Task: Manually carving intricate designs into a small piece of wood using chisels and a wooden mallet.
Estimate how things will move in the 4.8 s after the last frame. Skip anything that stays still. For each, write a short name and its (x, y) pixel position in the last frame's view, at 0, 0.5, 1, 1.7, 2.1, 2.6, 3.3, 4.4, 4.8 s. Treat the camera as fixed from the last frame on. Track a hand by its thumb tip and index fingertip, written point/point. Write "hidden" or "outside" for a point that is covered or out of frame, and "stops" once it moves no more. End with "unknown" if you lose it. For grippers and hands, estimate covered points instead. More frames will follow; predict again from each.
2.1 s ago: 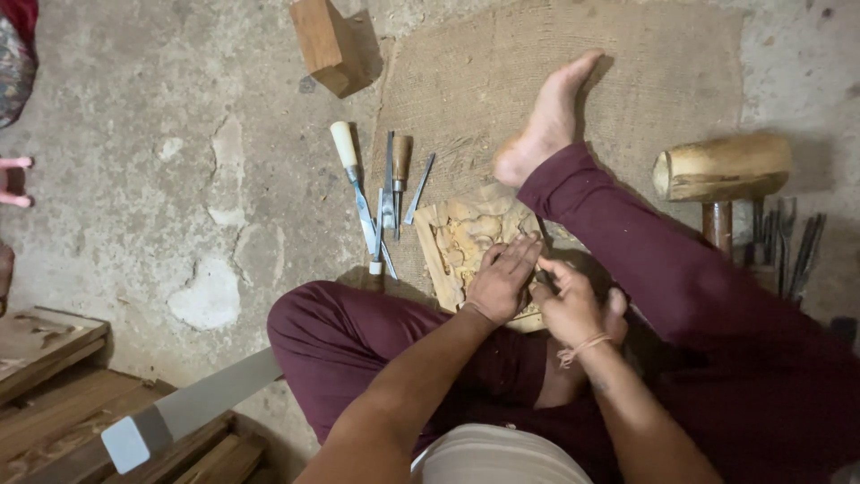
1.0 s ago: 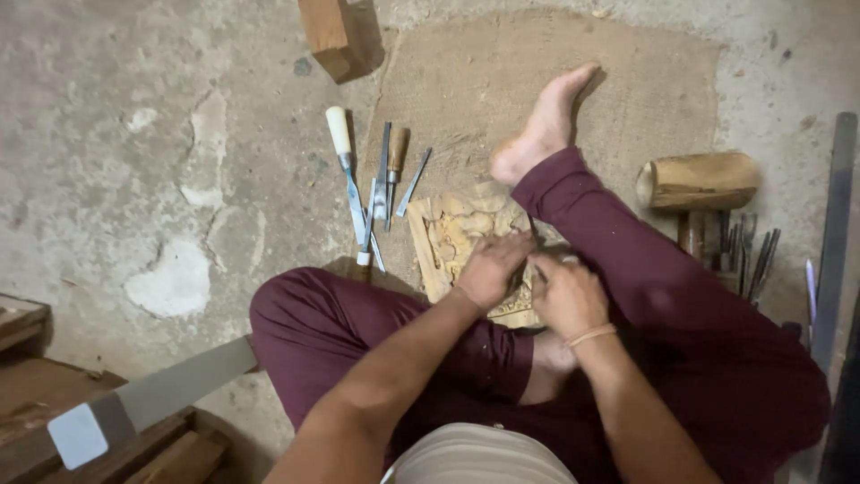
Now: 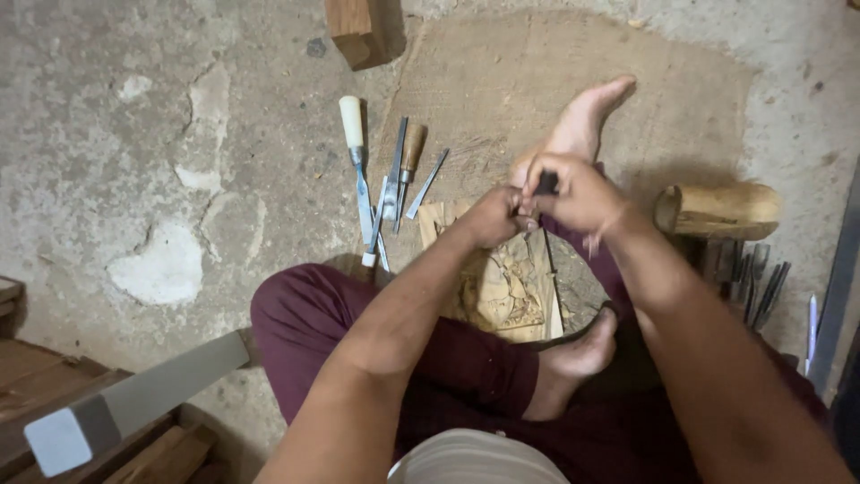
carved wood panel: (494, 273) (494, 273) (494, 273) (488, 275) (475, 283) (478, 287) (482, 281) (502, 299) (502, 299)
dark-handled chisel: (543, 187) (536, 183) (528, 208) (385, 158) (387, 167) stops
thin all-steel chisel: (382, 251) (382, 251) (382, 251) (382, 251) (382, 251) (382, 251) hidden (386, 223) (377, 218)
left hand: (535, 223)/(533, 219) (531, 225)/(529, 219) (529, 232)/(524, 222) (393, 197)/(393, 193) (453, 298)/(438, 268) (453, 323)/(444, 293) (391, 239)/(373, 219) (394, 223)/(373, 222) (376, 209)/(375, 204)
right hand: (529, 205)/(532, 195) (524, 199)/(528, 194) (518, 215)/(519, 218) (524, 328)/(529, 287) (524, 330)/(524, 287) (517, 340)/(518, 314) (498, 340)/(515, 284) (620, 309)/(635, 270) (713, 291)/(739, 269)

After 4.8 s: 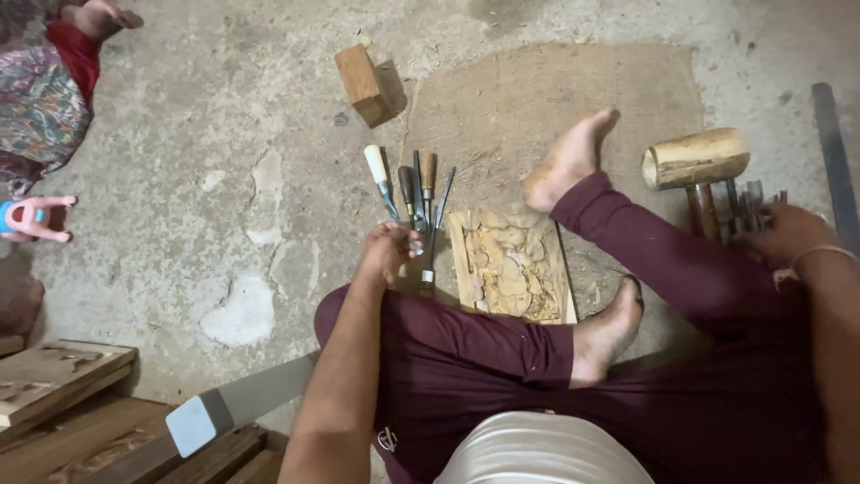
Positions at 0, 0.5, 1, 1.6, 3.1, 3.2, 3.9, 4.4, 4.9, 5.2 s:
wooden mallet: (696, 165) (711, 163) (695, 137) (562, 155) (679, 141) (565, 173) (573, 167) (649, 171) (588, 199) (644, 188)
thin all-steel chisel: (407, 238) (494, 230) (503, 234) hidden (522, 225) (522, 224) (522, 221) (521, 218) (511, 221) (505, 223)
left hand: (405, 230)/(403, 226) (513, 233)/(513, 227) (523, 233)/(524, 228) (541, 239)/(540, 227) (539, 232)/(544, 232) (542, 236)/(547, 233) (552, 227)/(559, 233) (536, 225)/(536, 225) (547, 235)/(550, 226) (522, 228)/(523, 226)
right hand: (735, 241)/(754, 217) (706, 231)/(723, 208) (715, 209)/(738, 177) (613, 281)/(602, 234) (644, 277)/(649, 255) (616, 268)/(613, 255) (620, 263)/(604, 226) (653, 305)/(676, 229) (632, 300)/(625, 233) (656, 313)/(675, 238)

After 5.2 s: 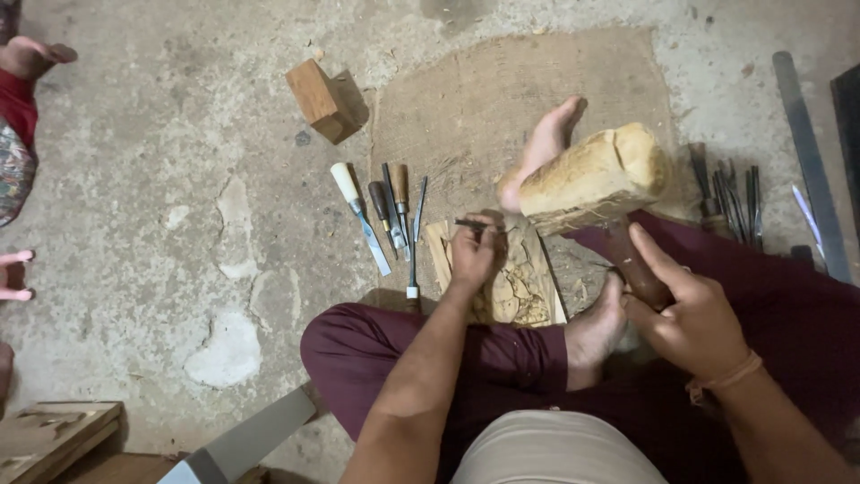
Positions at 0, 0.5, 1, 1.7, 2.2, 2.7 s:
wooden mallet: (594, 186) (596, 153) (531, 197) (614, 125) (513, 192) (599, 86)
thin all-steel chisel: (476, 225) (488, 237) (487, 227) (485, 213) (485, 208) (486, 204)
left hand: (492, 228)/(493, 226) (501, 231)/(510, 238) (511, 225)/(511, 212) (504, 220)/(508, 217) (521, 228)/(521, 222) (507, 213)/(511, 216)
right hand: (626, 303)/(635, 227) (607, 297)/(622, 224) (601, 297)/(579, 234) (637, 289)/(654, 211) (591, 281)/(550, 211) (626, 246)/(647, 158)

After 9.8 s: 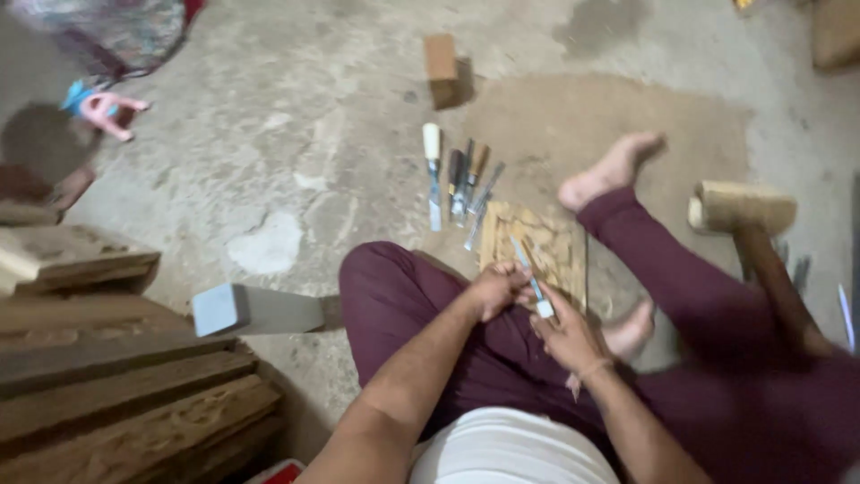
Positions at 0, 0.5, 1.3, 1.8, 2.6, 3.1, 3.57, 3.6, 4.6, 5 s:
light-brown-handled chisel: (477, 169) (477, 169) (502, 173) (550, 283) (556, 293) (558, 294) (559, 294) (560, 293) (564, 296) (565, 288)
long chisel with white collar: (539, 297) (526, 271) (463, 241) stops
left hand: (530, 271)/(533, 275) (512, 244)/(513, 245) (493, 192)/(487, 191) (544, 253)/(555, 244) (551, 274)/(562, 248) (557, 277)/(566, 251) stops
right hand: (534, 318)/(541, 280) (533, 312)/(544, 274) (540, 299)/(552, 275) (595, 266)/(573, 260) (539, 305)/(571, 267) (538, 303)/(571, 275) (543, 303)/(570, 268) (543, 303)/(569, 268) (546, 300)/(570, 265) (550, 300)/(569, 267)

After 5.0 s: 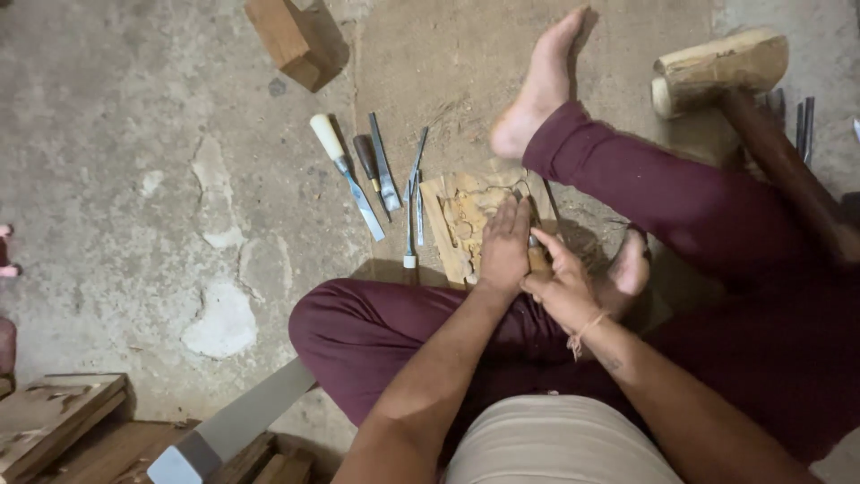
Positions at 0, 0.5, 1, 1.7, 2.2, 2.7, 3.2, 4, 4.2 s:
left hand: (523, 236)/(521, 201) (524, 235)/(517, 200) (530, 247)/(520, 198) (525, 247)/(530, 208) (539, 252)/(543, 216) (538, 251)/(541, 214) (535, 253)/(540, 214) (537, 249)/(539, 210) (532, 240)/(537, 210)
right hand: (525, 284)/(529, 232) (533, 282)/(530, 229) (527, 266)/(535, 225) (524, 288)/(533, 236) (533, 280)/(536, 240) (537, 279)/(538, 239) (542, 277)/(538, 236) (541, 276)/(539, 228) (536, 290)/(540, 239)

